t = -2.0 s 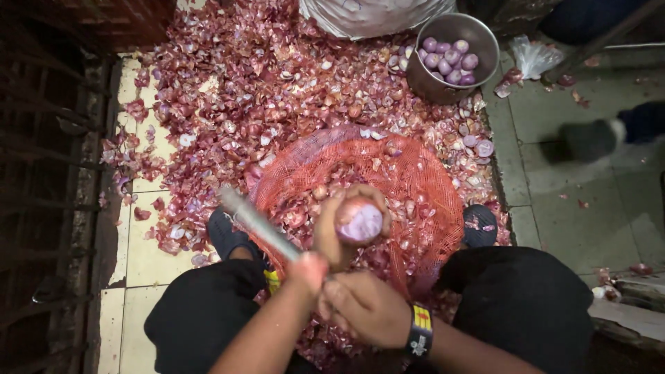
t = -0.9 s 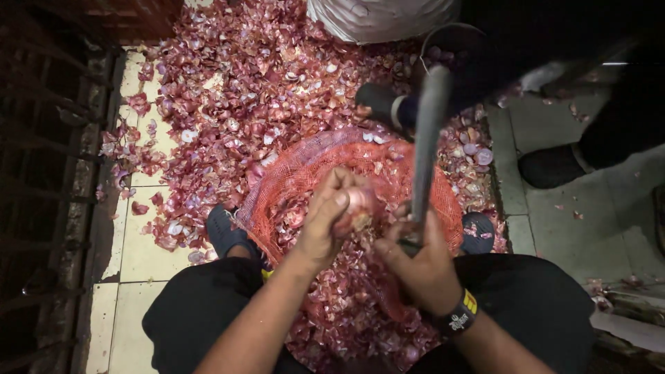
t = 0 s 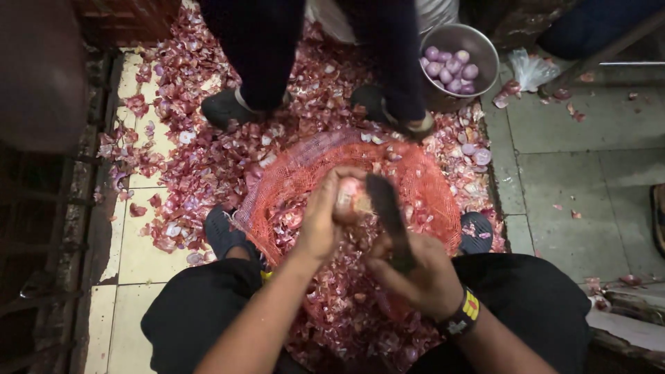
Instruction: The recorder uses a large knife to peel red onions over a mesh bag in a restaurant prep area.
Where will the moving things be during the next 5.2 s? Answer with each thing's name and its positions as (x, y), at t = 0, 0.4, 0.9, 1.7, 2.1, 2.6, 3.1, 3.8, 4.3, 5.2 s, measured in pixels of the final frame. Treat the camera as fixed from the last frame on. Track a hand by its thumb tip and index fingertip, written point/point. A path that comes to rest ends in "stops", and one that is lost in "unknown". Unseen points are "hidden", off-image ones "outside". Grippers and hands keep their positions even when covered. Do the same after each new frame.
large knife: (392, 220) (408, 207) (364, 195) (358, 203) (348, 192) (352, 218) (306, 285) (411, 182) (438, 158) (378, 183)
red onion: (351, 199) (365, 214) (341, 208) (343, 212) (356, 221) (338, 200) (358, 200) (387, 214) (376, 206) (366, 199)
left hand: (336, 177)/(363, 179) (355, 194)/(375, 196) (319, 179)/(352, 181) (322, 185)/(354, 185) (340, 198)/(370, 205) (328, 179)/(367, 192) (331, 175)/(362, 178) (368, 207)/(369, 199) (383, 225)/(377, 193) (367, 212)/(353, 190)
right hand: (370, 262)/(374, 258) (379, 243)/(384, 227) (376, 234)/(357, 262) (364, 243)/(344, 278) (365, 244)/(354, 277) (359, 245)/(345, 287) (344, 320)/(355, 288) (385, 234)/(399, 199) (397, 225)/(405, 186) (397, 220)/(392, 227)

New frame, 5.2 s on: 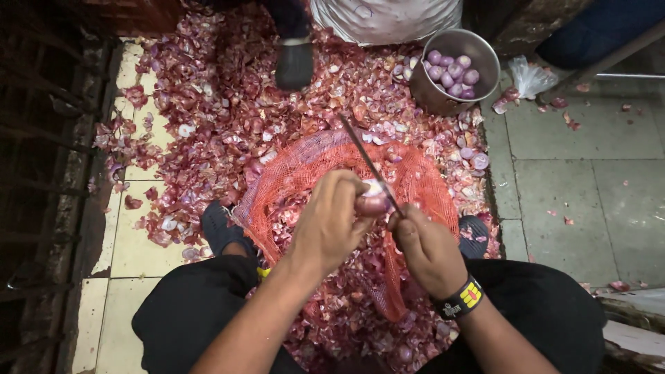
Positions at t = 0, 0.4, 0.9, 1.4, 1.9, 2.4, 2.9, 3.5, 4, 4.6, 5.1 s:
large knife: (382, 183) (385, 182) (383, 173) (390, 175) (402, 186) (420, 178) (420, 166) (426, 172) (468, 164) (374, 191) (396, 198)
red onion: (371, 199) (375, 199) (378, 200) (383, 202) (381, 203) (383, 207) (375, 202) (372, 211) (372, 210) (371, 204) (384, 215)
left hand: (371, 213)/(358, 190) (377, 220)/(381, 212) (383, 214)/(381, 207) (386, 215)/(379, 210) (378, 223)/(378, 207) (380, 229)/(385, 223) (379, 223)/(366, 192) (378, 227)/(363, 199) (371, 229)/(364, 194) (365, 222)/(363, 199) (368, 236)/(369, 212)
right hand: (402, 221)/(395, 227) (402, 218)/(399, 245) (405, 210)/(401, 231) (410, 210)/(408, 226) (415, 202)/(412, 215) (403, 217)/(408, 205) (404, 217)/(415, 207) (399, 218)/(410, 198) (439, 198)/(441, 192) (405, 224)/(404, 234) (410, 207)/(411, 217)

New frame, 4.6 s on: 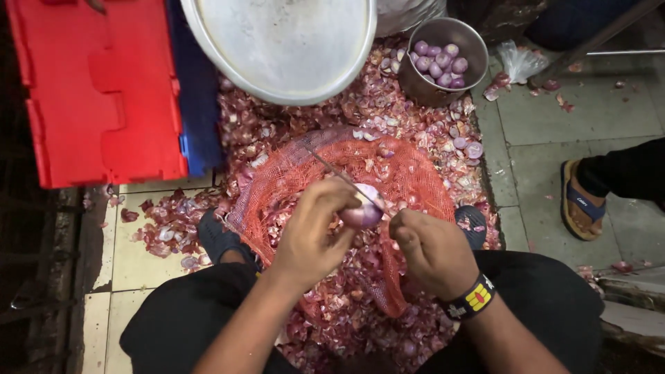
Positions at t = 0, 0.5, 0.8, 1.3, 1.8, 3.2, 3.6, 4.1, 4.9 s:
large knife: (364, 193) (388, 198) (454, 177) (408, 187) (409, 170) (368, 188) (374, 187) (395, 189) (446, 168)
red onion: (361, 208) (374, 219) (381, 218) (365, 209) (366, 214) (368, 214) (371, 217) (370, 212) (381, 222)
left hand: (356, 226)/(351, 203) (359, 240)/(358, 216) (369, 237)/(368, 213) (374, 226)/(360, 196) (370, 230)/(358, 204) (376, 228)/(356, 205) (383, 229)/(362, 207) (376, 225)/(357, 200) (377, 238)/(371, 212)
right hand: (397, 227)/(397, 235) (402, 207)/(404, 217) (407, 224)/(405, 199) (405, 223)/(395, 215) (404, 212)/(404, 202) (393, 225)/(387, 236) (397, 223)/(390, 247) (408, 213)/(406, 225) (412, 213)/(414, 206)

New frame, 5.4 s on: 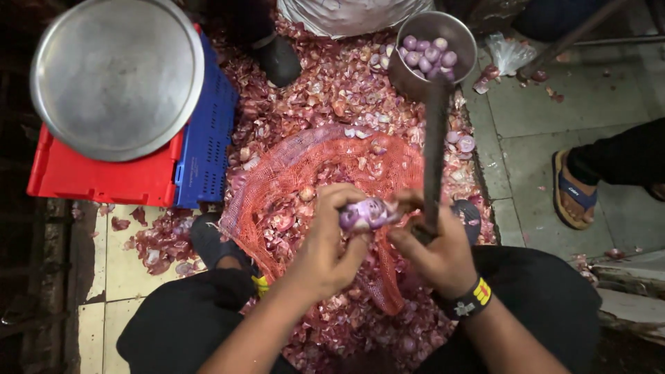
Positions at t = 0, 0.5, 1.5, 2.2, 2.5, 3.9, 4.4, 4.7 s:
large knife: (433, 171) (420, 158) (354, 207) (389, 198) (405, 194) (383, 199) (411, 197) (395, 208)
red onion: (365, 215) (369, 223) (359, 210) (364, 217) (366, 219) (359, 214) (367, 236) (368, 238)
left hand: (359, 236)/(358, 200) (371, 242)/(365, 208) (372, 224)/(351, 189) (375, 227)/(358, 198) (376, 233)/(361, 201) (342, 202)/(361, 201) (369, 210)/(372, 215) (368, 211)/(377, 221)
right hand: (396, 227)/(399, 206) (401, 211)/(411, 205) (390, 229)/(397, 227) (398, 213)/(404, 207) (387, 230)/(392, 214) (372, 244)/(382, 219) (377, 258)/(385, 214) (373, 262)/(387, 232)

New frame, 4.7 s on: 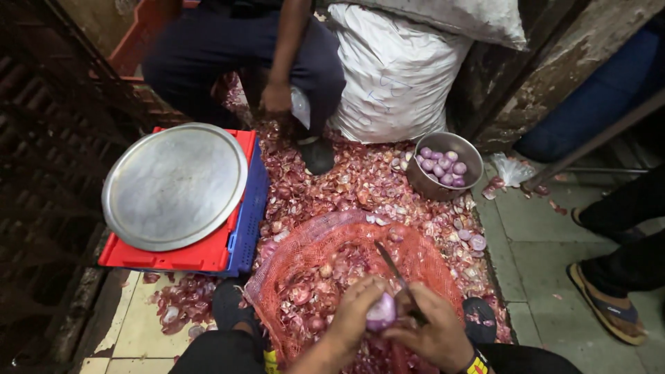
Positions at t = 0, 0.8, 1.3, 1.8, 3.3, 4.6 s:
large knife: (403, 284) (406, 309) (394, 282) (336, 349) hidden (458, 253)
red onion: (378, 311) (374, 303) (360, 287) (356, 277) hidden hidden
left hand: (379, 285)/(387, 295) (367, 279)/(375, 289) (351, 268)/(360, 276) (348, 259)/(351, 270) unknown
right hand: (383, 335)/(396, 306) (377, 327)/(393, 304) (382, 322)/(388, 299) (373, 371)/(371, 347) (371, 324)/(374, 319) (452, 250)/(448, 256)

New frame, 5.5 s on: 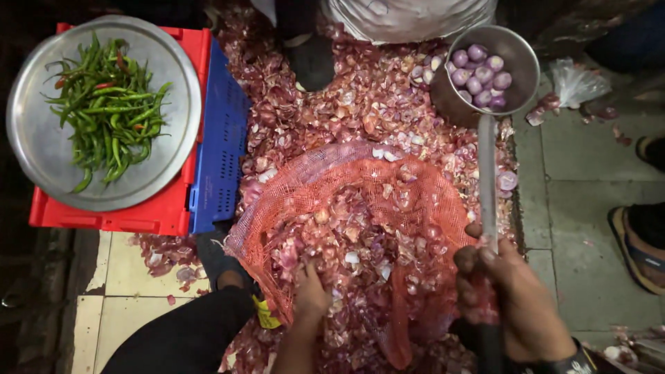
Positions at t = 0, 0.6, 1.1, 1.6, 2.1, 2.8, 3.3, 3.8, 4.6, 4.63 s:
large knife: (488, 229) (470, 243) (373, 281) (346, 322) (351, 324) (403, 282) (375, 311) (360, 289) outside outside
red onion: hidden (325, 231) (337, 277) (314, 265) (334, 258) (366, 285) (335, 276) (361, 307) (357, 277) (357, 275)
left hand: (328, 290)/(315, 263) (301, 218)/(328, 214) (308, 242)/(351, 250) (300, 239)/(344, 243) (306, 235)/(352, 246) (349, 254)/(364, 259) (317, 250)/(359, 253) (336, 273)/(372, 284) (328, 258)/(366, 267) (328, 258)/(362, 258)
right hand: (484, 254)/(471, 233) (480, 268)/(439, 279) (368, 365)/(351, 357) outside/(333, 366) (365, 373)/outside (419, 352)/(408, 340) outside (373, 372)/outside outside outside

